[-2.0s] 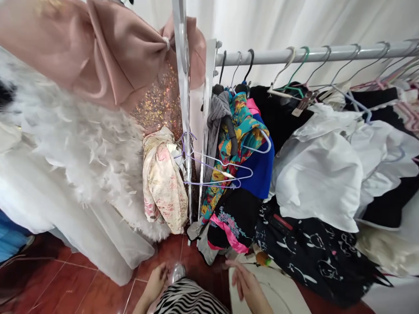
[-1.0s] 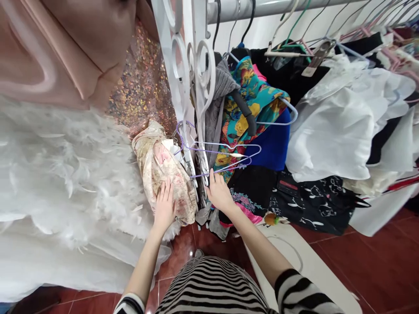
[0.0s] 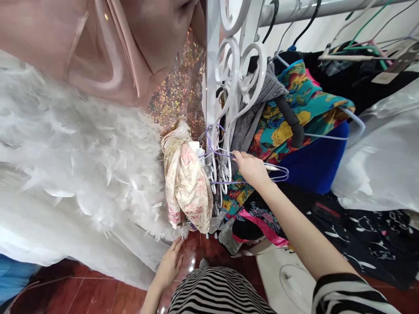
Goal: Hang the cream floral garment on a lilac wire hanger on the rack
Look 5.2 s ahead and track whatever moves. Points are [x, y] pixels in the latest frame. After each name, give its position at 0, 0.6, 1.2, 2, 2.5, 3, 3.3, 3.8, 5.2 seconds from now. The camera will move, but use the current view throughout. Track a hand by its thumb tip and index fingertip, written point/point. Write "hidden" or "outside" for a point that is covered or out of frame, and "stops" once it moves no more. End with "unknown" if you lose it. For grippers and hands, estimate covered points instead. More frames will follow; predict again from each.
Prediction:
cream floral garment: [187, 181] [187, 181] [176, 168] [176, 172] [177, 179] [186, 182] stops
lilac wire hanger: [230, 166] [224, 164] [223, 164] stops
left hand: [179, 255]/[186, 239] [204, 251]/[212, 243] [185, 200]/[184, 193] [186, 190]/[182, 182] [194, 204]/[198, 198] [195, 229]/[200, 224] [200, 229]/[206, 222] [199, 239]/[201, 228] [185, 253]/[191, 247]
right hand: [234, 158]/[232, 155] [243, 164]/[222, 151] [235, 160]/[222, 152] [233, 160]/[225, 156] [233, 159]/[224, 155] [248, 164]/[236, 158] [243, 164]/[232, 159] [241, 197]/[231, 186] [230, 262]/[219, 251]

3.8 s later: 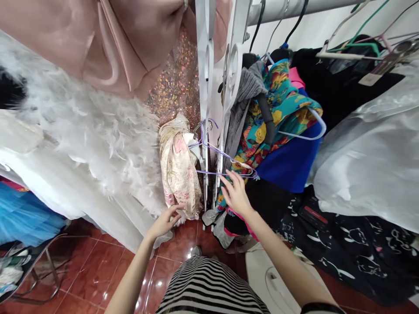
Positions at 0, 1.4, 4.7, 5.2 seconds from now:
cream floral garment: [179, 170] [179, 170] [239, 234] [229, 213]
left hand: [180, 215]/[185, 208] [168, 224]/[174, 221] [220, 199]/[219, 191] [199, 185]/[201, 187]
right hand: [222, 187]/[215, 176] [202, 237]/[198, 230] unknown

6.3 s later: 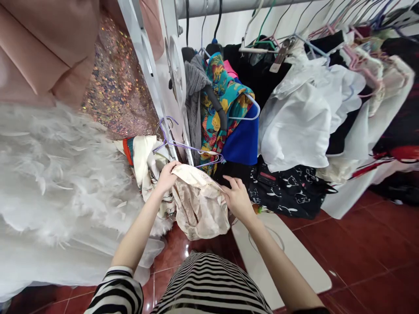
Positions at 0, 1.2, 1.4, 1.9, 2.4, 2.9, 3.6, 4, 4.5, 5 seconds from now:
cream floral garment: [200, 203] [219, 201] [218, 201] [205, 201] [197, 194] [198, 190] [198, 188] [197, 188] [193, 185] [194, 190]
lilac wire hanger: [185, 153] [191, 160] [190, 161] [183, 159] [181, 164] [178, 161] [175, 159] [174, 159] [173, 155] [172, 159]
left hand: [177, 175]/[183, 171] [194, 152]/[196, 153] [189, 152]/[196, 154] [186, 153]/[195, 150] [187, 155]/[195, 156] [163, 160]/[168, 156] [146, 180]/[152, 179] [149, 182]/[154, 182] [172, 181]/[179, 183] [183, 185]/[188, 187]
right hand: [221, 190]/[214, 187] [226, 160]/[227, 160] [221, 159]/[219, 160] [193, 159]/[187, 159] [192, 156]/[190, 155] [202, 158]/[191, 154] [188, 149]/[185, 151] [187, 148]/[186, 155] [180, 144]/[179, 149] [173, 151]/[175, 155]

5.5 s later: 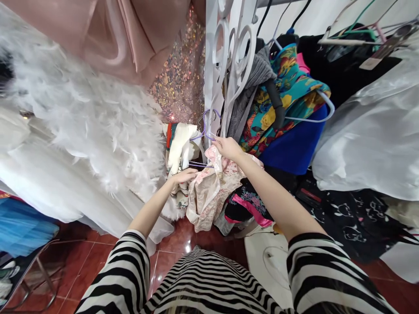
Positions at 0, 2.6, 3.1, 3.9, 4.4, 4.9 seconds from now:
left hand: [197, 176]/[193, 178] [168, 168]/[170, 166] [170, 182]/[162, 180] [189, 168]/[190, 174] [171, 167]/[174, 167] unknown
right hand: [212, 143]/[212, 146] [220, 141]/[221, 141] [221, 140]/[224, 141] [222, 141]/[223, 141] [220, 141]/[218, 145] [218, 140]/[222, 148]

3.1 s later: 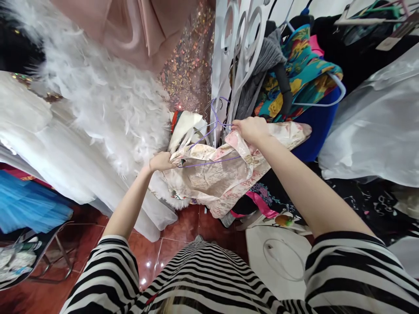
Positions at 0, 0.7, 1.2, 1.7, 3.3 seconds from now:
left hand: [175, 168]/[168, 165] [194, 154]/[195, 160] [176, 154]/[179, 154] unknown
right hand: [227, 128]/[229, 129] [227, 128]/[228, 130] [225, 130]/[223, 134] [223, 128]/[227, 136] [238, 120]/[233, 126]

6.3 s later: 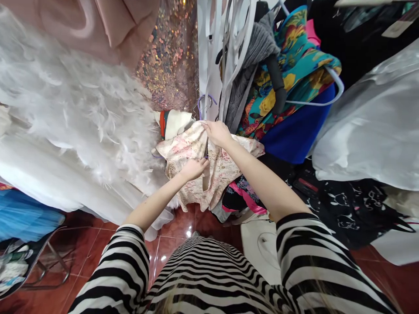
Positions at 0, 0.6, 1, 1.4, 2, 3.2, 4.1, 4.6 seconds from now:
left hand: [203, 167]/[205, 167] [212, 163]/[210, 167] [201, 159]/[204, 161] [204, 169]/[206, 171] [206, 169]/[208, 172] unknown
right hand: [199, 125]/[201, 129] [201, 124]/[199, 123] [217, 160]/[211, 154] [200, 176]/[205, 178] [202, 179]/[201, 178] [199, 172]/[203, 176] [205, 203]/[204, 194] [203, 201]/[199, 187]

